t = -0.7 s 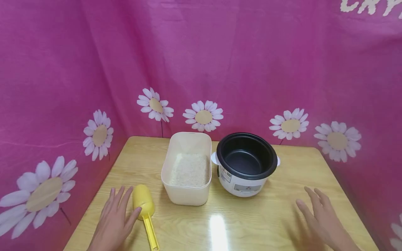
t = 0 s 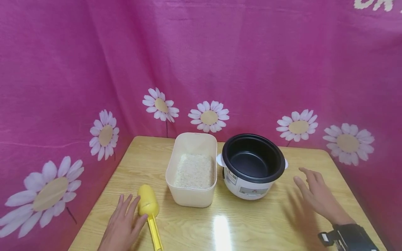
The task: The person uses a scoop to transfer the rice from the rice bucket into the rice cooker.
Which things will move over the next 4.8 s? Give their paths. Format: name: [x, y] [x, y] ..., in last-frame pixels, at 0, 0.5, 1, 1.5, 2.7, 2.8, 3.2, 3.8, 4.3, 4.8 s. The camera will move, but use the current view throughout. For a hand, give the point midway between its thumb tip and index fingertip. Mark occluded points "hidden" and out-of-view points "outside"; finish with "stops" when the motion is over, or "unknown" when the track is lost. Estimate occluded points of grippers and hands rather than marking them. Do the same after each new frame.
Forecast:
yellow plastic scoop: [150, 208] [150, 208] [150, 208] [150, 208] [148, 209] [148, 210] [148, 209] [146, 205] [147, 198] [148, 193]
left hand: [149, 201] [155, 210] [157, 218] [158, 220] [156, 221] [155, 221] [154, 221] [148, 216] [150, 205] [152, 202]
right hand: [296, 171] [286, 156] [281, 156] [279, 153] unknown

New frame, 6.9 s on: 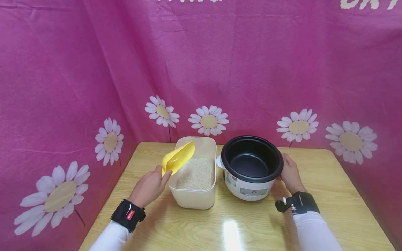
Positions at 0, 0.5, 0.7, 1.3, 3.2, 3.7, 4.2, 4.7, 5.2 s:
yellow plastic scoop: [174, 161] [180, 157] [183, 156] [187, 156] hidden hidden [199, 164] stops
left hand: [171, 172] [177, 167] [179, 164] [182, 163] unknown

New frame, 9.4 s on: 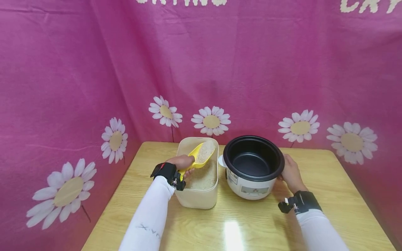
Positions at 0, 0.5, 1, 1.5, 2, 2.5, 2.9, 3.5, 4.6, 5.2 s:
yellow plastic scoop: [200, 156] [198, 156] [198, 153] [205, 150] [219, 147] [233, 145] [242, 145] [244, 149] [241, 145] [242, 143]
left hand: [197, 164] [195, 165] [195, 163] [202, 159] [216, 157] [228, 155] [236, 155] [236, 158] [234, 157] [234, 150]

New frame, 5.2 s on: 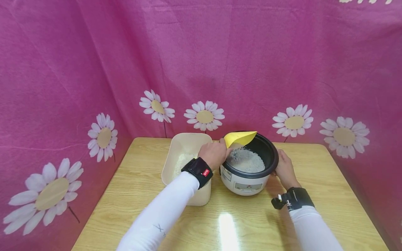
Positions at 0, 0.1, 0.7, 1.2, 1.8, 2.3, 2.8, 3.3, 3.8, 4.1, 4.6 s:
yellow plastic scoop: [236, 139] [235, 139] [237, 142] [223, 129] [198, 128] [185, 133] [181, 144] [183, 153] [185, 162] [188, 165] [192, 169]
left hand: [228, 147] [228, 147] [228, 148] [214, 137] [191, 135] [179, 140] [175, 150] [175, 157] [179, 164] [181, 167] [184, 169]

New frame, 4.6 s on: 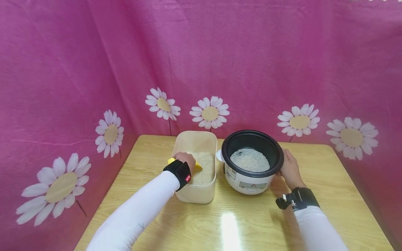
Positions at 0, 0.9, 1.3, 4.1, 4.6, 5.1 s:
left hand: [189, 167] [185, 165] [189, 169] [195, 174] stops

